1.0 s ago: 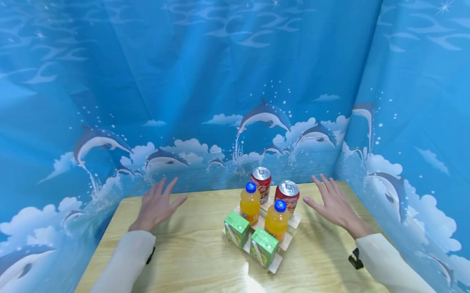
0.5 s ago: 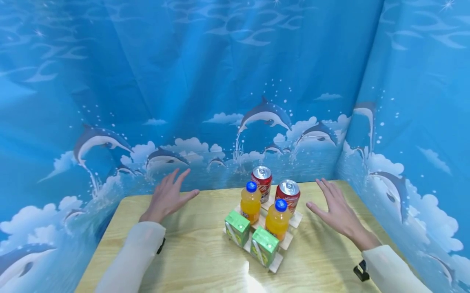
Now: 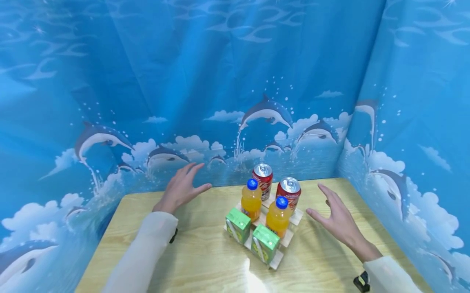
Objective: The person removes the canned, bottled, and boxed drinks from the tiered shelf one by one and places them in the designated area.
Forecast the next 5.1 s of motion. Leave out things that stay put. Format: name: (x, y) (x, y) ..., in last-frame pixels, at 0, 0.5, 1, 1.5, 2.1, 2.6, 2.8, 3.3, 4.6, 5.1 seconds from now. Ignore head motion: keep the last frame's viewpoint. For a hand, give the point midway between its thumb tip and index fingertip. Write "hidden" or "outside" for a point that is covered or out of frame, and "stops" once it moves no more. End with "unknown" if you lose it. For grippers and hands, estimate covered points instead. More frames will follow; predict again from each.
red cola can: (262, 179) (262, 179) (262, 179) (262, 179) (262, 179) (262, 179) (263, 180) (263, 180) (236, 172) (215, 177)
left hand: (206, 175) (220, 169) (232, 165) (246, 163) (257, 162) (265, 167) (266, 169) (266, 172) (239, 162) (216, 167)
right hand: (314, 196) (313, 205) (310, 212) (305, 217) (295, 230) (290, 236) (288, 237) stops

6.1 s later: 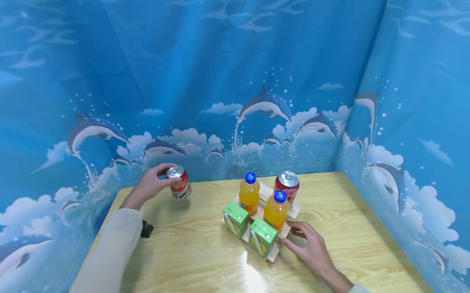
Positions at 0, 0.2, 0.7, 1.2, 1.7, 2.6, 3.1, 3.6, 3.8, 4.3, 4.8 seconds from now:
red cola can: (178, 183) (172, 187) (158, 193) (150, 198) (148, 202) (144, 205) stops
left hand: (179, 172) (171, 176) (157, 183) (149, 188) (145, 192) (142, 195) (143, 191) (148, 180) (150, 176) (164, 171) (181, 167)

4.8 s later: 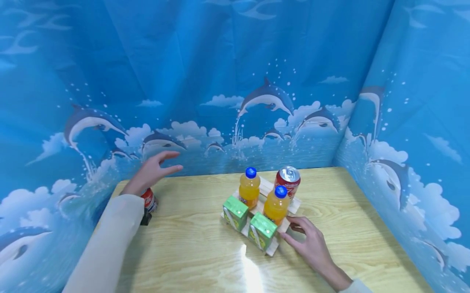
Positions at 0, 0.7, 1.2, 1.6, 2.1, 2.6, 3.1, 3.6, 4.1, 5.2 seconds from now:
left hand: (180, 160) (206, 157) (221, 155) (233, 154) (244, 154) (255, 153) (267, 157) (277, 162) (285, 166) (294, 176)

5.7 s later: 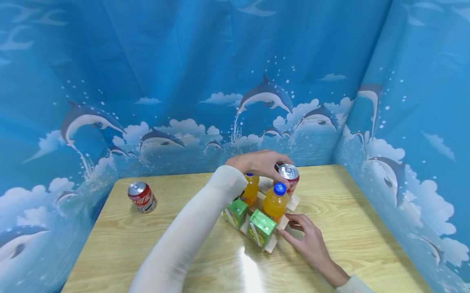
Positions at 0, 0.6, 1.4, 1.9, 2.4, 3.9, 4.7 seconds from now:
red cola can with yellow-green band: (287, 180) (287, 178) (278, 164) (266, 158) (250, 154) (210, 163) (196, 171)
left hand: (292, 177) (292, 175) (284, 156) (271, 149) (254, 146) (211, 154) (196, 162)

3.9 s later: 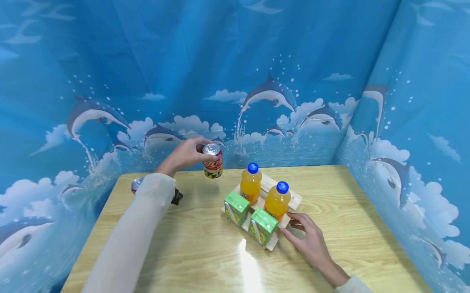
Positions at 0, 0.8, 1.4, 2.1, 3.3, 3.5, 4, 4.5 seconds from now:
red cola can with yellow-green band: (213, 160) (200, 167) (190, 173) (184, 179) (175, 184) (176, 184) (175, 185) (173, 186)
left hand: (214, 151) (199, 159) (190, 164) (184, 171) (177, 175) (177, 175) (176, 176) (173, 177)

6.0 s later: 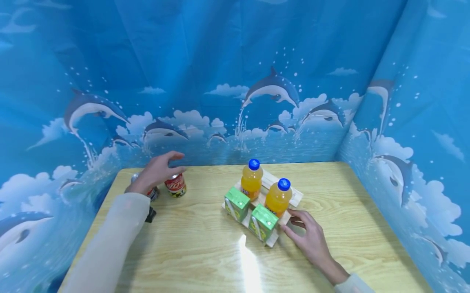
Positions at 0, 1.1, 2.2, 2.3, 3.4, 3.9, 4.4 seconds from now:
left hand: (185, 161) (213, 163) (238, 164) (239, 164) (255, 172) stops

